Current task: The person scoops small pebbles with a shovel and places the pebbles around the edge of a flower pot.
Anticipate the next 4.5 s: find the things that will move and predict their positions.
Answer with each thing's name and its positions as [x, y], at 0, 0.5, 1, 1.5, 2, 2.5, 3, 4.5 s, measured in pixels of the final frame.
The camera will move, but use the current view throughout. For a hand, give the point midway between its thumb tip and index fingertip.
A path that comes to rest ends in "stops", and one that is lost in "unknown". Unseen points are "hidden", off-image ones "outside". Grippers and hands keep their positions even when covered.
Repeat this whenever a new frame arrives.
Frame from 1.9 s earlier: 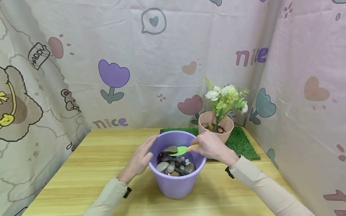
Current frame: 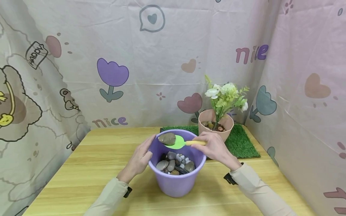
green shovel with yellow handle: [184, 143] [187, 142] [194, 142] [194, 142] [194, 142] [194, 141] [193, 141] [206, 133]
large gray-brown pebble: [167, 139] [171, 137] [177, 137] [177, 137] [176, 137] [177, 136] [176, 135] [189, 126]
right hand: [189, 145] [193, 145] [201, 145] [201, 145] [201, 145] [201, 145] [200, 144] [215, 136]

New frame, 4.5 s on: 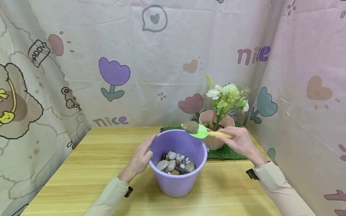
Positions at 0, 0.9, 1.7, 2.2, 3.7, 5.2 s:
green shovel with yellow handle: [207, 133] [219, 129] [229, 131] [227, 133] [216, 131] [193, 143]
large gray-brown pebble: [190, 127] [205, 122] [218, 124] hidden hidden hidden
right hand: [216, 136] [226, 133] [236, 135] [232, 136] [222, 136] [199, 147]

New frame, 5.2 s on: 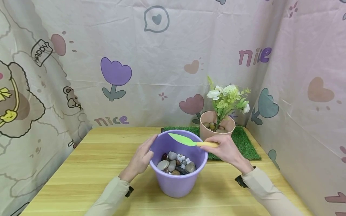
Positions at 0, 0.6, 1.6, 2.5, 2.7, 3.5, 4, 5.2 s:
green shovel with yellow handle: [194, 143] [189, 153] [187, 154] [186, 148] [186, 146] [189, 143] stops
pale gray rounded pebble: [172, 155] [172, 155] [174, 152] [170, 145] [168, 141] [171, 138] [172, 138] [172, 135]
right hand: [200, 148] [193, 154] [189, 154] [189, 151] [190, 149] [193, 146] [194, 146] [196, 146]

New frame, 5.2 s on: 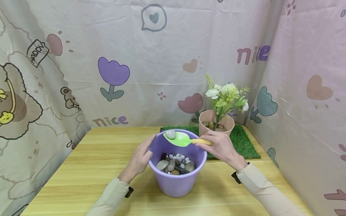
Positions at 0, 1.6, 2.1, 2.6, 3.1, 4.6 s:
green shovel with yellow handle: [189, 141] [203, 133] [214, 128] [222, 126] [228, 126] [225, 127]
pale gray rounded pebble: [170, 134] [191, 128] [202, 123] [211, 121] [218, 122] hidden
right hand: [195, 145] [210, 136] [220, 131] [229, 129] [234, 130] [232, 130]

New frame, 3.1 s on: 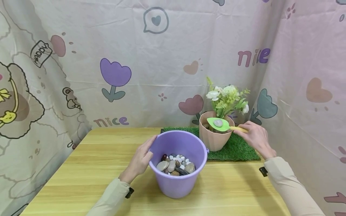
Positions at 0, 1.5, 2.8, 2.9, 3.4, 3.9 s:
green shovel with yellow handle: [228, 127] [226, 128] [206, 131] [203, 132] [190, 142] [188, 148]
right hand: [234, 131] [232, 131] [212, 135] [209, 136] [196, 146] [190, 149]

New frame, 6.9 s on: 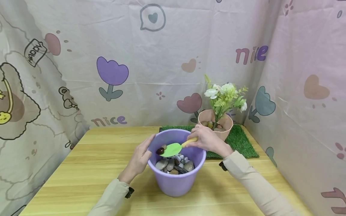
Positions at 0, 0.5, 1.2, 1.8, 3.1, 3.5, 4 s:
green shovel with yellow handle: [180, 147] [181, 146] [183, 141] [188, 140] [197, 137] [204, 134] [216, 126]
glossy dark red pebble: [160, 151] [159, 147] [161, 140] [169, 138] [182, 134] [189, 131] [202, 120]
small tan pebble: [165, 147] [163, 144] [165, 137] [175, 137] [187, 135] [195, 132] [207, 123]
right hand: [183, 147] [184, 146] [187, 142] [193, 141] [204, 138] [211, 136] [223, 127]

